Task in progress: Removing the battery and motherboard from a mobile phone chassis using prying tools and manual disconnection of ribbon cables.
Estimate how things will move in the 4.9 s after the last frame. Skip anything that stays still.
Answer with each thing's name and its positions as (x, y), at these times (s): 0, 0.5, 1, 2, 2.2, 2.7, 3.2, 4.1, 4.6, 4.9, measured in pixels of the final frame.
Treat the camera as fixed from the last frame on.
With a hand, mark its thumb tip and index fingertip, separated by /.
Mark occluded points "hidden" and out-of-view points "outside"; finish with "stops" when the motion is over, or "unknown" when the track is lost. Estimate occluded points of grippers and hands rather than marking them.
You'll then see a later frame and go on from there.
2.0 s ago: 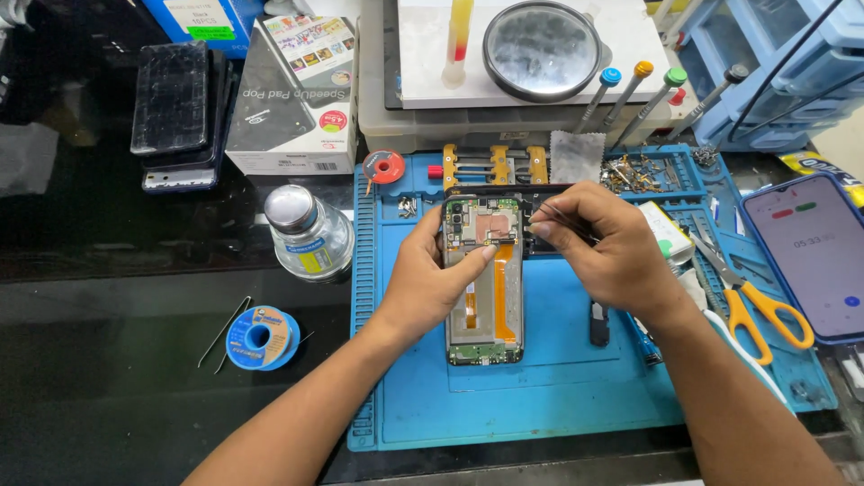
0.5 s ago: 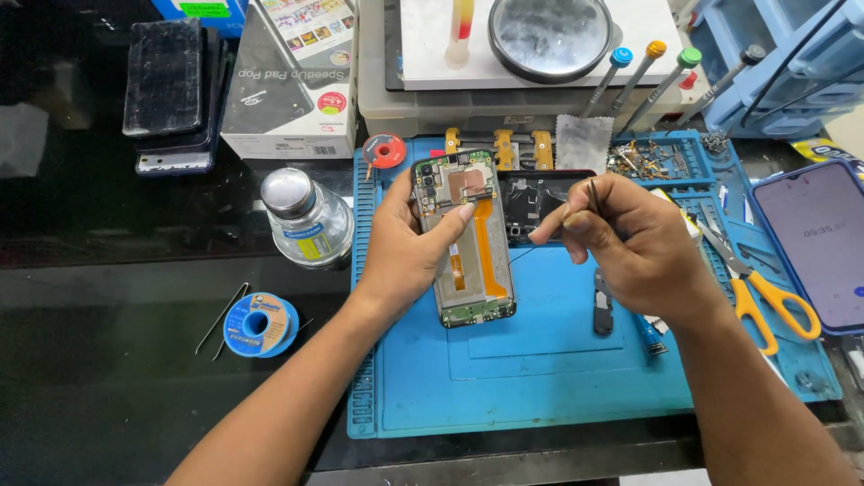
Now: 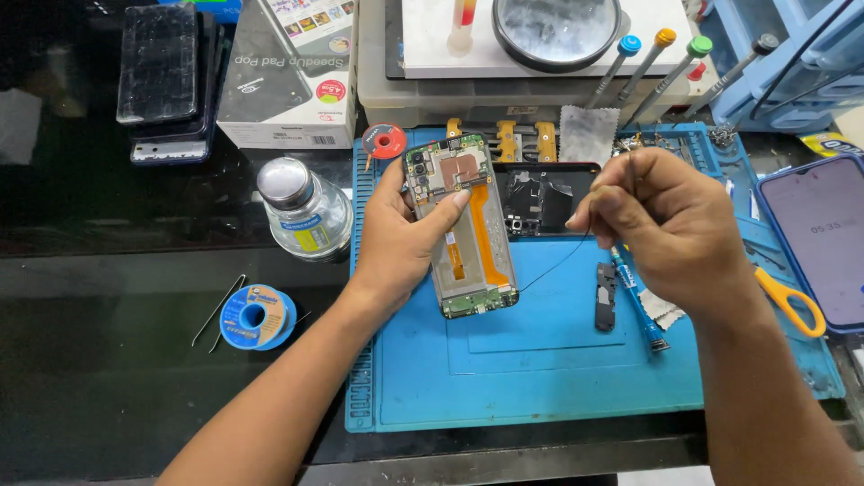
opened phone chassis: (460, 227) (452, 218) (459, 215) (495, 255) stops
metal tweezers: (629, 175) (634, 181) (673, 185) (563, 244) (557, 241) (553, 241) (553, 242) (559, 254) (544, 261) (546, 258)
wide orange ribbon cable: (483, 236) (476, 228) (484, 224) (516, 273) stops
left hand: (462, 194)/(448, 162) (452, 186)/(435, 158) (451, 189)/(432, 161) (499, 232)/(483, 187) (497, 232)/(483, 186) (498, 229)/(486, 187) (500, 233)/(491, 188) (494, 226)/(482, 183) (500, 228)/(489, 186) (502, 230)/(495, 190)
right hand: (599, 194)/(597, 198) (595, 180)/(598, 148) (608, 168)/(624, 145) (533, 230)/(531, 221) (533, 234)/(528, 226) (545, 231)/(521, 204) (538, 235)/(527, 226) (540, 240)/(518, 225) (544, 232)/(523, 225) (539, 232)/(524, 228)

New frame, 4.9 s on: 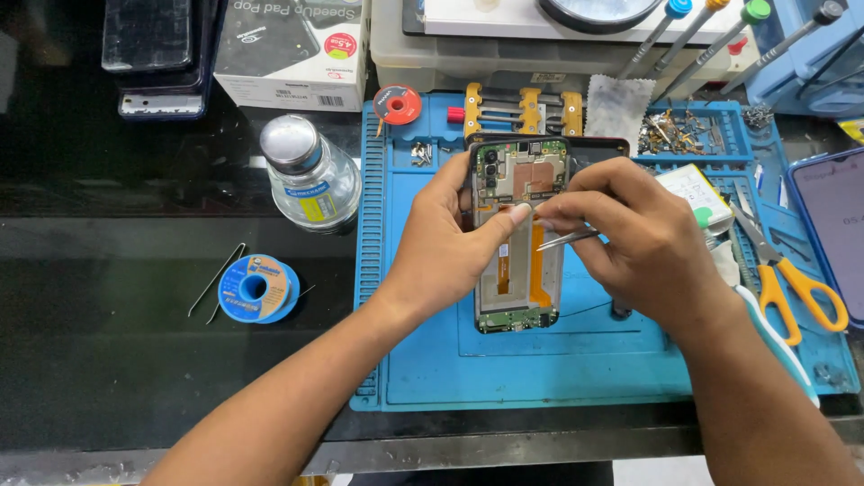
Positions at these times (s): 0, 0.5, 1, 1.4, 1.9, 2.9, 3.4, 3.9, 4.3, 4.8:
opened phone chassis: (518, 236) (520, 243) (521, 247) (518, 249) (516, 246) (515, 246) (521, 261) (526, 262) (518, 251) (517, 247)
metal tweezers: (570, 238) (572, 239) (568, 226) (568, 222) (574, 221) (592, 215) (615, 206) (615, 207) (579, 230) (565, 227)
wide orange ribbon cable: (537, 259) (536, 266) (537, 270) (534, 270) (532, 269) (533, 266) (542, 276) (546, 278) (536, 274) (531, 271)
left hand: (525, 206)/(520, 162) (530, 214)/(524, 169) (529, 217)/(525, 172) (528, 219)/(526, 176) (525, 217)/(521, 168) (518, 209)/(513, 173) (525, 220)/(524, 191) (530, 221)/(530, 189) (524, 216)/(522, 178) (526, 217)/(525, 178)
right hand: (564, 209)/(548, 204) (560, 219)/(551, 209) (558, 229)/(548, 216) (552, 232)/(548, 219) (547, 234)/(546, 220) (558, 223)/(549, 193) (564, 218)/(564, 172) (566, 219)/(570, 185) (551, 239)/(541, 216) (548, 240)/(554, 227)

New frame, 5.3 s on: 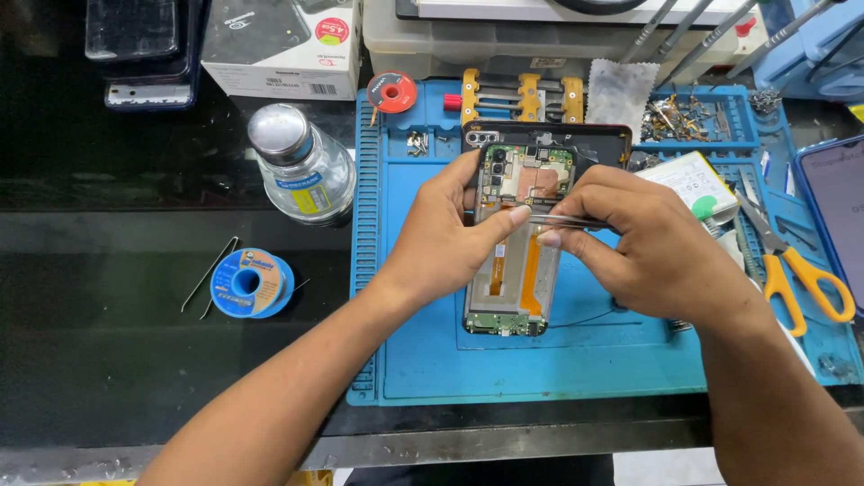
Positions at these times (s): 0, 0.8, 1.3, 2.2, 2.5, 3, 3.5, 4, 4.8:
metal tweezers: (570, 221) (570, 237) (568, 237) (577, 236) (566, 235) (559, 245) (560, 243) (561, 240) (557, 248)
left hand: (525, 210)/(525, 168) (515, 199)/(512, 160) stops
right hand: (549, 238)/(554, 230) (554, 230)/(543, 220) (555, 241)/(542, 225) (535, 264)/(519, 195) (532, 245)/(533, 233) (531, 255)/(529, 249) (534, 253)/(530, 250) (531, 271)/(517, 245) (528, 262)/(523, 256)

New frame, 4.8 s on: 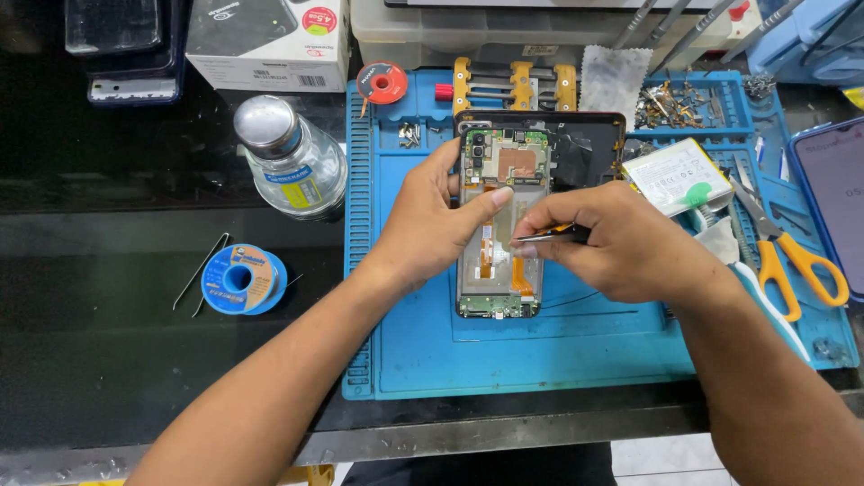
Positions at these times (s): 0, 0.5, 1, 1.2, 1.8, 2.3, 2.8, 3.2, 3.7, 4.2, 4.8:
metal tweezers: (552, 236) (555, 234) (556, 234) (600, 205) (696, 234) (676, 201) stops
left hand: (509, 192)/(508, 151) (509, 190)/(507, 152) (508, 191)/(505, 148) (507, 192)/(502, 150) (502, 189)/(497, 146) (500, 185)/(491, 147) (502, 186)/(493, 141) (501, 187)/(494, 144) stops
right hand: (524, 252)/(518, 246) (525, 254)/(516, 249) (523, 254)/(513, 234) (560, 235)/(539, 179) (670, 180)/(680, 181) (558, 263)/(529, 220) (522, 252)/(518, 250) (523, 252)/(523, 253) (521, 253)/(522, 255) (522, 255)/(523, 259) (525, 259)/(523, 262)

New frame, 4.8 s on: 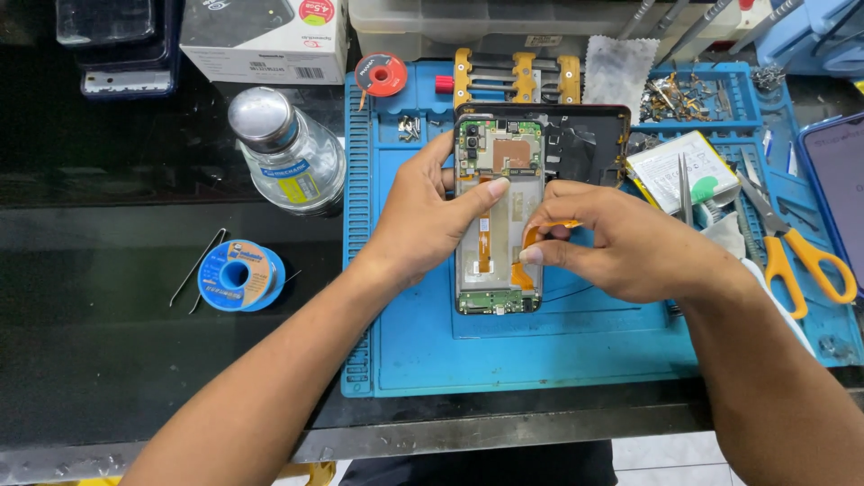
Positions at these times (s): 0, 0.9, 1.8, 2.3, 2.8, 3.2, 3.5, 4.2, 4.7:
opened phone chassis: (499, 216) (496, 212) (497, 212) (497, 212) (498, 212) (495, 208) (493, 204) (475, 166) (458, 140)
wide orange ribbon cable: (531, 234) (530, 236) (531, 237) (531, 235) (533, 234) (531, 235) (532, 235) (562, 200) (549, 114)
left hand: (506, 183)/(501, 138) (502, 178)/(497, 136) (503, 177)/(497, 134) (501, 177)/(496, 134) (503, 177)/(497, 135) (500, 174)/(496, 134) (496, 171)/(487, 131) (458, 136)/(429, 102) (437, 136)/(394, 102)
right hand: (527, 254)/(525, 258) (520, 258)/(517, 260) (523, 263)/(522, 264) (524, 264)/(524, 264) (524, 264)/(528, 266) (519, 259)/(511, 245) (522, 266)/(506, 237) (574, 168)/(597, 103) (553, 176)/(556, 131)

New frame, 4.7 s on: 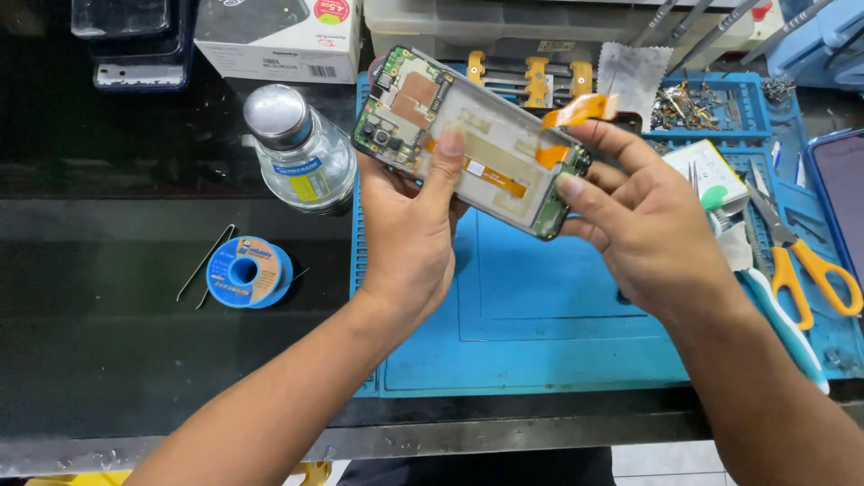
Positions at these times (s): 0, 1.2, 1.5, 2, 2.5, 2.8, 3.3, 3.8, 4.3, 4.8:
opened phone chassis: (471, 142) (560, 239) (560, 239) (560, 238) (560, 240) (554, 245) (552, 243) (548, 242) (547, 257) (543, 265)
wide orange ribbon cable: (564, 117) (569, 214) (567, 212) (566, 211) (557, 212) (556, 213) (552, 205) (547, 202) (568, 180) (656, 144)
left hand: (453, 136)/(409, 102) (547, 210)/(547, 152) (545, 210)/(549, 154) (547, 208)/(549, 154) (539, 205)/(545, 151) (534, 202)/(545, 153) (533, 198)/(539, 150) (527, 196)/(526, 148) (531, 201)/(536, 162) (530, 205)/(542, 171)
right hand: (565, 180)/(568, 135) (574, 169)/(587, 157) (575, 167)/(588, 159) (574, 165)/(587, 161) (580, 174)/(593, 124) (572, 179)/(575, 136) (581, 168)/(568, 147) (528, 232)/(539, 181) (556, 195)/(564, 178) (591, 168)/(596, 154)

